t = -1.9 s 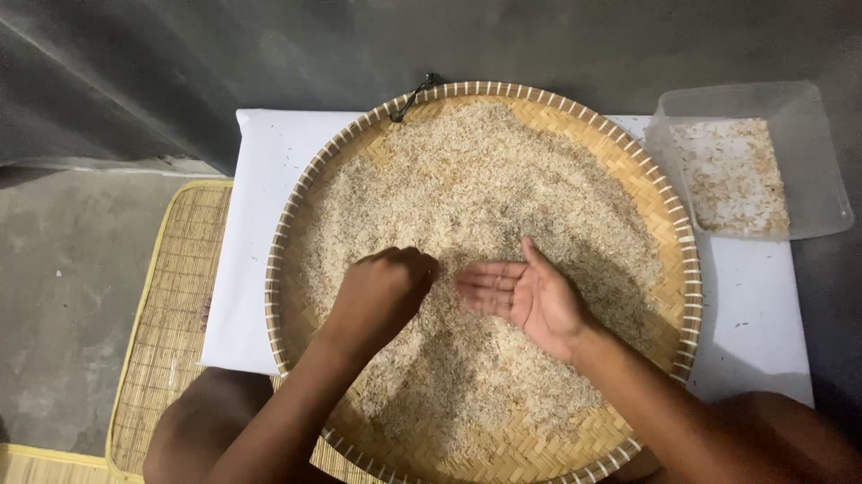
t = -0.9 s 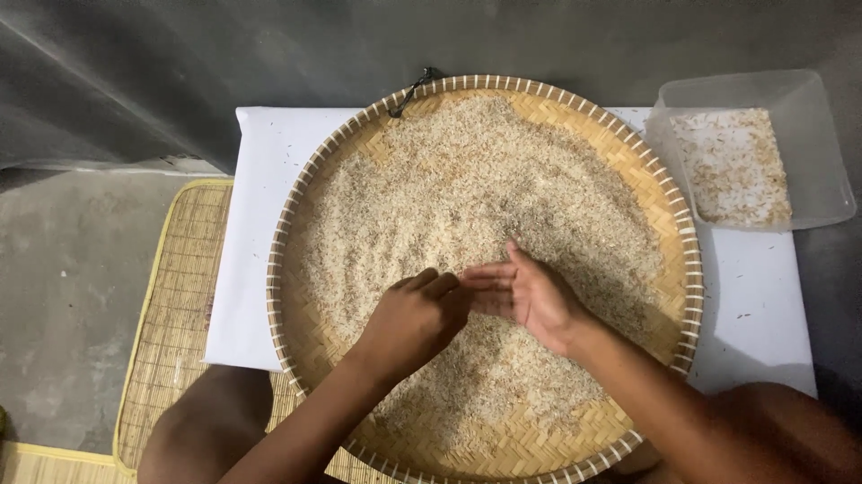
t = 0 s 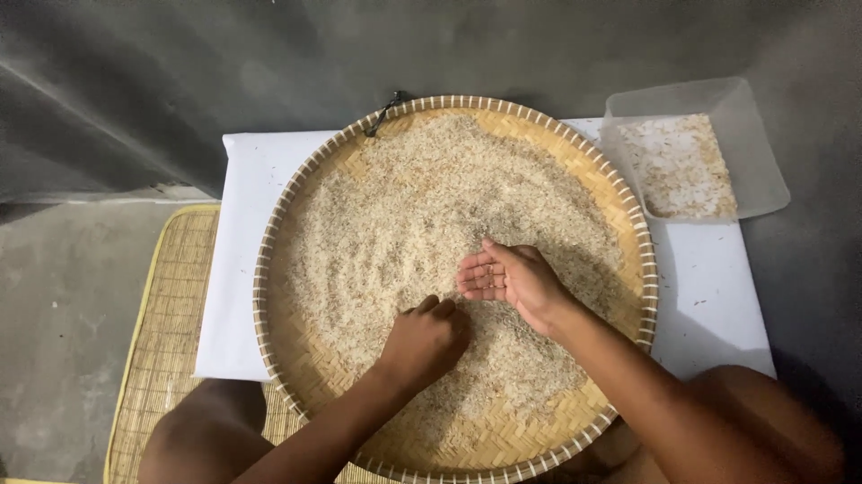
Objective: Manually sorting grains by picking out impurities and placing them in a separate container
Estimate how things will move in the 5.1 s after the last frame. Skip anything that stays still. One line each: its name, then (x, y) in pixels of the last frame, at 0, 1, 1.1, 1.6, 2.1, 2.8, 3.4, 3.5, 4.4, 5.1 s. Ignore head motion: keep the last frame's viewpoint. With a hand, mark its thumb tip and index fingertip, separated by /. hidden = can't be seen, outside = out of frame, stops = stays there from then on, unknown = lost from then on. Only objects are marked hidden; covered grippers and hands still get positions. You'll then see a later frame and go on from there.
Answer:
small bunch of grain husks: hidden hidden hidden hidden hidden (480, 265) (482, 265) (486, 263) (534, 225) (522, 234)
left hand: (463, 330)/(455, 326) (388, 262)/(391, 262) (396, 257)/(397, 255) (410, 241)/(410, 238) (436, 247)/(445, 244) (419, 240)/(421, 236) (435, 239)/(443, 236) (424, 237)/(431, 228) (470, 274)/(472, 265) (466, 256)/(467, 252)
right hand: (487, 239)/(466, 265) (649, 136)/(689, 84) (632, 148)/(671, 95) (519, 199)/(512, 184) (479, 228)/(460, 248) (485, 223)/(451, 249) (492, 219)/(456, 248) (497, 218)/(459, 246) (541, 191)/(512, 195) (499, 219)/(473, 232)

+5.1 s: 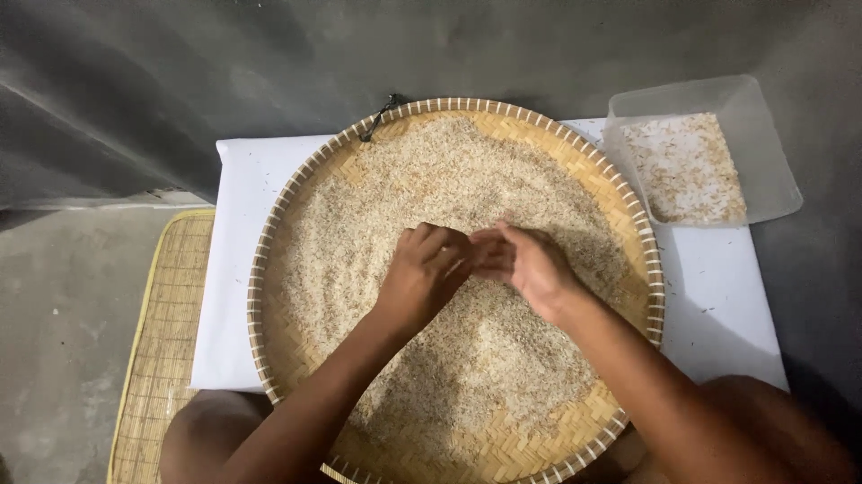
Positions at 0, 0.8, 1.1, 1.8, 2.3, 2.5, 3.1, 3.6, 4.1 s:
small bunch of grain husks: (526, 239) (513, 249) (505, 255) (499, 267) (505, 263) (504, 263) (495, 278) (489, 290) (489, 290)
left hand: (468, 261)/(469, 257) (446, 293)/(442, 286) (445, 282)/(442, 286) (410, 262)/(410, 267) (415, 280)/(419, 282) (426, 295)/(428, 294) (455, 290)/(455, 294) (426, 316)/(421, 320) (427, 312)/(425, 314)
right hand: (502, 223)/(476, 236) (513, 214)/(485, 228) (506, 221)/(478, 235) (494, 233)/(469, 248) (502, 229)/(480, 242) (500, 228)/(480, 242) (483, 244)/(464, 265) (470, 254)/(463, 286) (470, 253)/(463, 283)

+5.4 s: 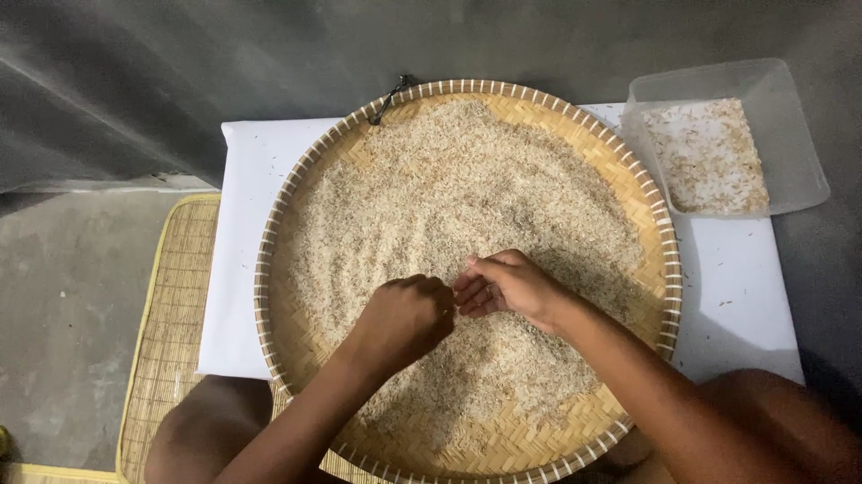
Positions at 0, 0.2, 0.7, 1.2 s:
small bunch of grain husks: (485, 296) (489, 296) (501, 297) (525, 284)
left hand: (444, 306)/(441, 310) (478, 306)/(481, 304) (476, 261)/(474, 252) (477, 236)/(478, 234)
right hand: (470, 259)/(456, 288) (472, 267)/(462, 297) (480, 256)/(480, 296) (506, 245)/(503, 283)

